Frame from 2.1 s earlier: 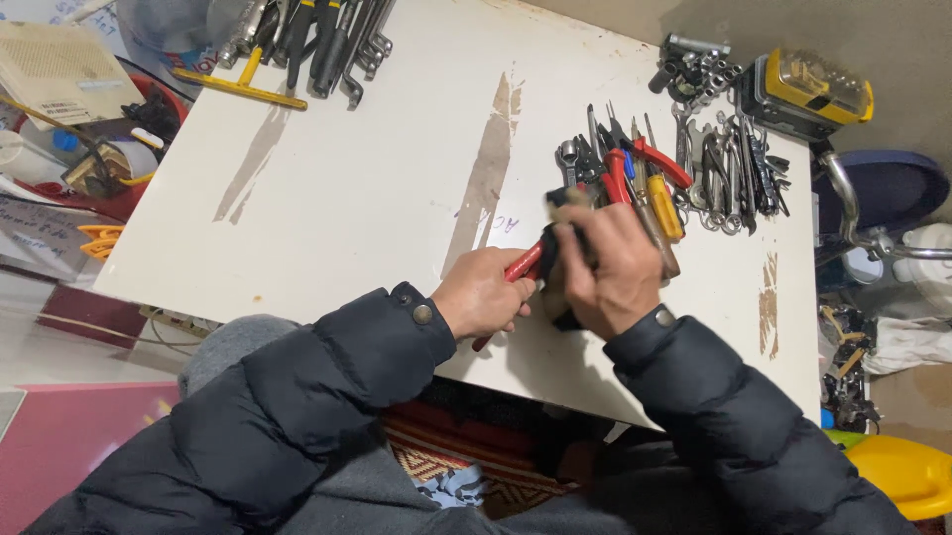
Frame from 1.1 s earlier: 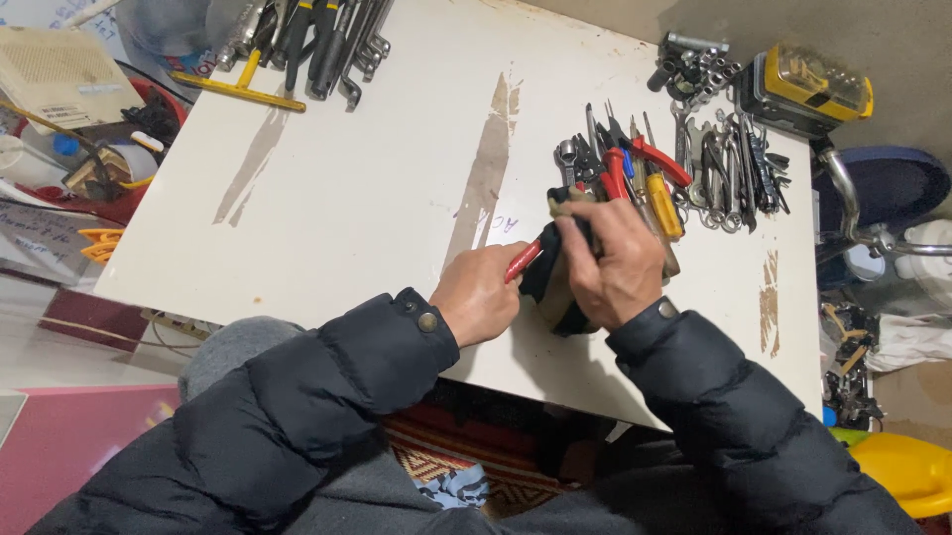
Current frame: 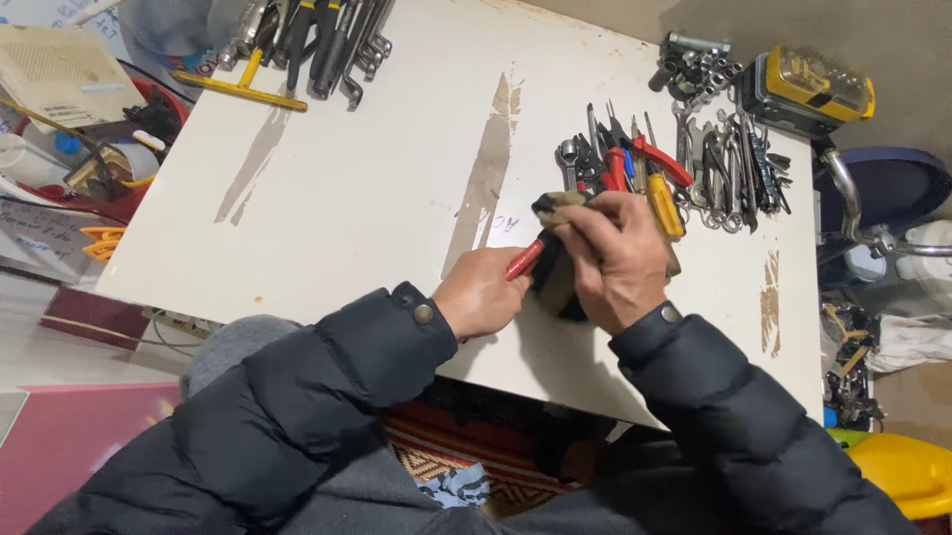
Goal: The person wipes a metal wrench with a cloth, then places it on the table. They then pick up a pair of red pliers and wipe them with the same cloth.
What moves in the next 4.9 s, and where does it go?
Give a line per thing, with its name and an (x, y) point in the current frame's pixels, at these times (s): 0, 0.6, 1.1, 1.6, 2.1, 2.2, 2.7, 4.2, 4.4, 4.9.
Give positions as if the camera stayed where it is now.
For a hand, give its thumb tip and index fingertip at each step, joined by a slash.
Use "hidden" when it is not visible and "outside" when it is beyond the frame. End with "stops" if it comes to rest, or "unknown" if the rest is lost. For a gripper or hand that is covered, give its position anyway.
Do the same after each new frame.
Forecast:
red-handled pliers: (527, 259) (534, 263) (538, 259) (552, 268) (564, 267) (570, 276) (553, 279) (548, 275) (553, 274) (536, 278)
black and khaki cloth: (556, 260) (558, 228) (590, 214) (566, 233) (577, 235) (572, 243) (581, 261) (573, 265) (574, 270) (565, 280)
left hand: (521, 273)/(526, 278) (542, 285)/(547, 289) (535, 288)/(541, 284) (546, 291)/(544, 292) (566, 287)/(570, 296) (554, 303)/(551, 311) (555, 309)/(559, 308) (539, 295)/(537, 303) (542, 292)/(532, 300) (528, 302)/(531, 300)
right hand: (568, 217)/(569, 208) (563, 213)/(567, 182) (647, 167)/(627, 155) (603, 177)/(598, 176) (580, 208)/(588, 203) (576, 202)/(582, 200) (578, 234)/(585, 225) (577, 240)/(584, 225) (577, 222)/(583, 211) (573, 256)/(576, 243)

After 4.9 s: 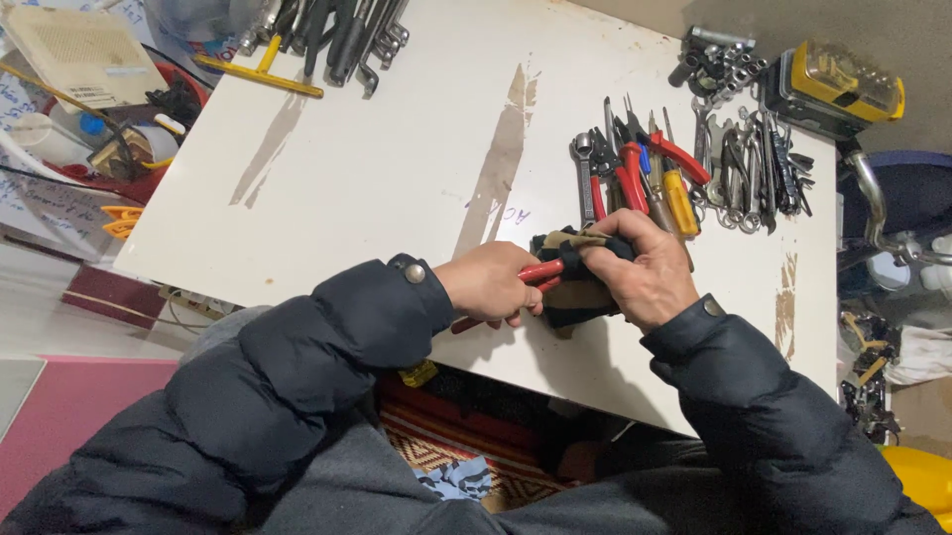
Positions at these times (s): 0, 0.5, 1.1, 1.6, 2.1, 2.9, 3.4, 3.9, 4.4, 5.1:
red-handled pliers: (544, 272) (553, 260) (559, 257) (563, 267) (554, 255) (563, 260) (560, 255) (559, 251) (557, 261) (574, 246)
black and khaki cloth: (574, 275) (590, 264) (588, 258) (578, 269) (582, 248) (582, 239) (584, 247) (585, 250) (575, 258) (591, 223)
left hand: (535, 296)/(539, 294) (539, 282)/(543, 281) (545, 276)/(541, 280) (549, 284)/(543, 288) (555, 279)/(554, 277) (570, 280)/(565, 291) (557, 274)/(552, 283) (555, 273)/(551, 286) (550, 280)/(539, 272) (601, 268)/(592, 275)
right hand: (583, 251)/(587, 237) (604, 236)/(608, 218) (588, 221)/(590, 204) (580, 233)/(586, 216) (588, 226)/(595, 208) (599, 215)/(604, 201) (593, 221)/(597, 204) (591, 231)/(598, 214) (591, 235)/(592, 224) (614, 193)/(627, 171)

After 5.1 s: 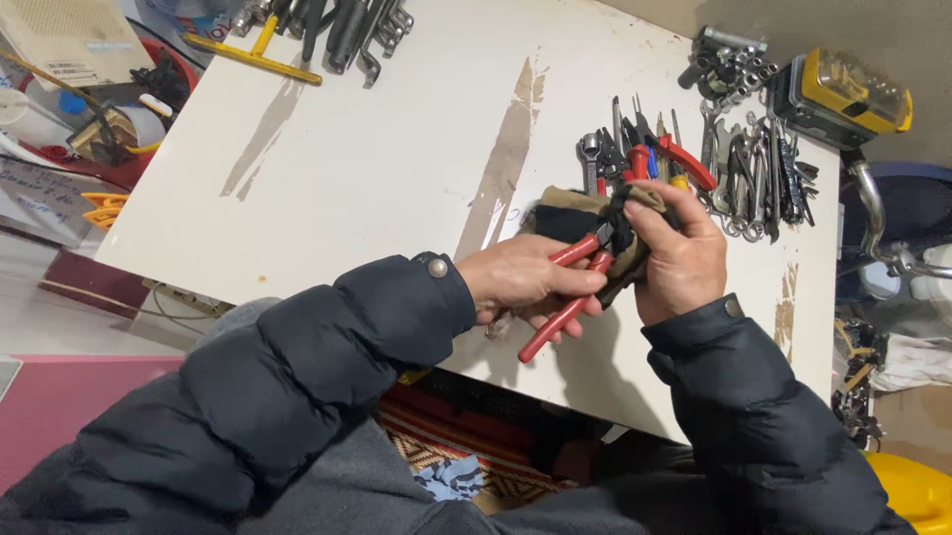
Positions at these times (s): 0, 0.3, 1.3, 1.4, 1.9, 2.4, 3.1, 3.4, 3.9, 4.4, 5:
red-handled pliers: (582, 256) (581, 262) (556, 265) (555, 265) (554, 255) (551, 267) (552, 265) (547, 256) (553, 255) (540, 274) (549, 287)
black and khaki cloth: (598, 230) (605, 245) (604, 278) (603, 278) (599, 266) (582, 275) (584, 274) (597, 264) (600, 251) (589, 295) (591, 311)
left hand: (609, 280)/(598, 285) (563, 312)/(566, 246) (547, 282)/(545, 287) (545, 280)/(545, 285) (543, 276)/(538, 283) (534, 280)/(527, 281) (535, 280)/(528, 276) (536, 277)/(534, 272) (532, 275)/(525, 277) (531, 289)/(527, 289) (533, 303)/(527, 297)
right hand: (623, 202)/(638, 178) (620, 207)/(650, 175) (598, 254)/(599, 226) (592, 250)/(596, 231) (607, 242)/(604, 219) (586, 236)/(586, 216) (584, 234)/(584, 216) (600, 238)/(601, 216) (614, 214)/(615, 198) (564, 275)/(566, 239) (573, 247)/(577, 257)

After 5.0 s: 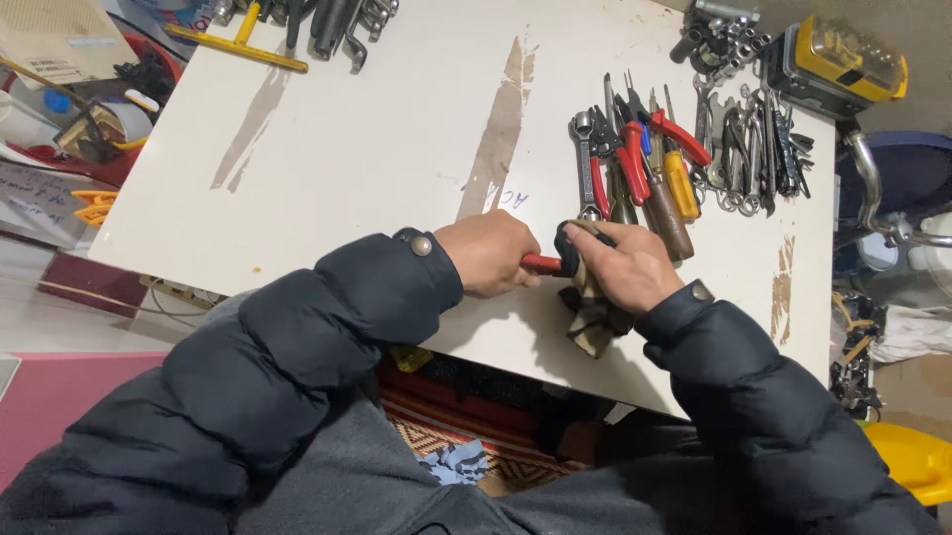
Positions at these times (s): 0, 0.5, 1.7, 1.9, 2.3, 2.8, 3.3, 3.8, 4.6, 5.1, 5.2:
red-handled pliers: (544, 265) (528, 259) (542, 240) (540, 231) (529, 242) (550, 239) (547, 238) (549, 233) stops
black and khaki cloth: (588, 287) (569, 263) (626, 243) (654, 211) (569, 240) (581, 247) (574, 254) (581, 247) (577, 239) (580, 244) (571, 245)
left hand: (529, 281)/(523, 276) (526, 277)/(524, 271) (539, 262)/(529, 261) (537, 250)/(526, 252) (535, 257)/(523, 263) (543, 257)/(535, 262) (530, 252)/(530, 260) (538, 253)/(536, 254) (555, 255)/(553, 259) (533, 246)/(529, 251) (523, 252)/(523, 245)
right hand: (567, 223)/(572, 234) (562, 258)/(556, 237) (588, 253)/(611, 183) (640, 195)/(684, 158) (569, 221)/(569, 212) (606, 201)/(607, 197) (600, 200)/(601, 192) (604, 190)/(605, 185) (592, 199)/(595, 182) (601, 186)/(606, 177) (583, 196)/(591, 181)

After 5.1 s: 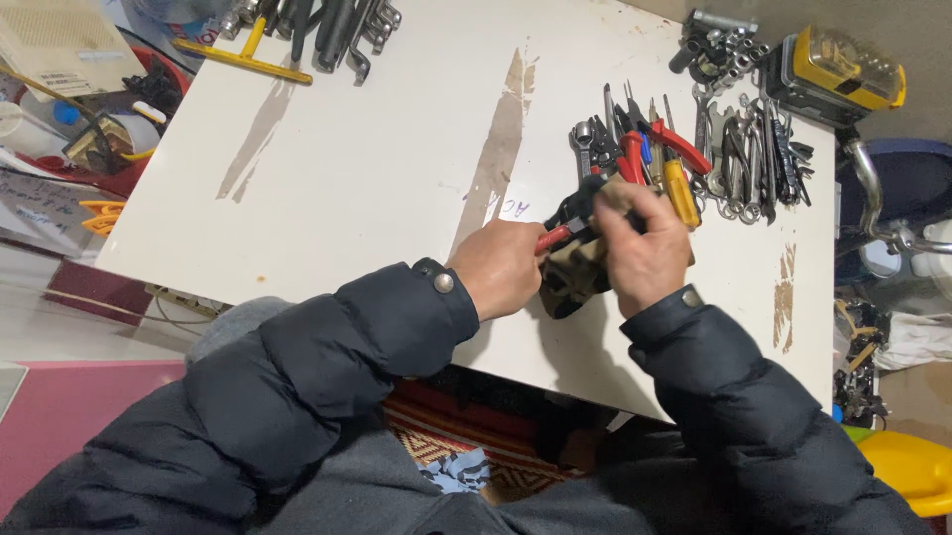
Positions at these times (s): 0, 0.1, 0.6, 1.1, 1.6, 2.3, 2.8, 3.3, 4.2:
red-handled pliers: (553, 238) (550, 237) (551, 234) (559, 235) (558, 233) (553, 232) (555, 228) (554, 234) (572, 246)
black and khaki cloth: (582, 253) (573, 254) (578, 247) (599, 235) (588, 247) (576, 253) (572, 249) (571, 246) (602, 228)
left hand: (534, 254)/(530, 259) (524, 260)/(525, 253) (537, 251)/(535, 255) (551, 254)/(546, 264) (540, 250)/(541, 259) (522, 254)/(530, 244) (542, 249)/(539, 256) (549, 251)/(542, 261) (563, 280)/(572, 261)
right hand: (602, 196)/(606, 187) (584, 205)/(592, 190) (594, 198)/(602, 182) (622, 180)/(630, 172) (603, 185)/(617, 168) (584, 186)/(597, 175) (577, 188)/(596, 169) (582, 193)/(601, 175) (617, 169)/(630, 159)

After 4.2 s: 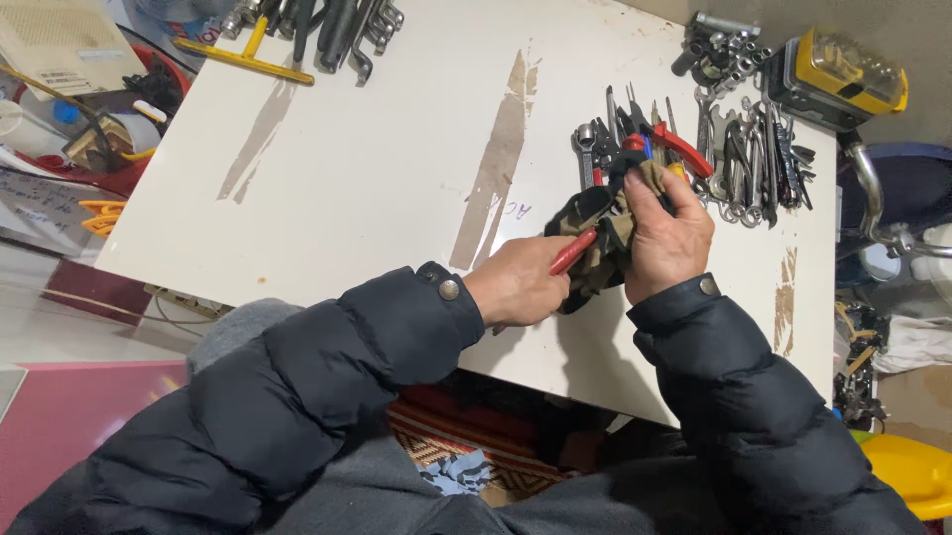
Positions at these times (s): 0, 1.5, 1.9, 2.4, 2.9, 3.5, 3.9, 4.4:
red-handled pliers: (574, 250) (558, 234) (560, 228) (557, 231) (556, 220) (555, 233) (560, 233) (566, 234)
black and khaki cloth: (604, 232) (582, 249) (582, 249) (572, 250) (596, 248) (577, 259) (579, 259) (584, 255)
left hand: (565, 283)/(574, 264) (551, 261)/(550, 255) (550, 253)/(551, 239) (542, 260)/(542, 242) (544, 254)/(549, 234) (547, 259)/(547, 243) (547, 262)/(546, 243) (548, 266)/(547, 263)
right hand: (619, 173)/(633, 163) (583, 194)/(590, 175) (594, 192)/(599, 173) (585, 201)/(588, 183) (615, 193)/(619, 174) (584, 209)/(589, 199) (592, 203)/(597, 198) (600, 199)/(604, 199)

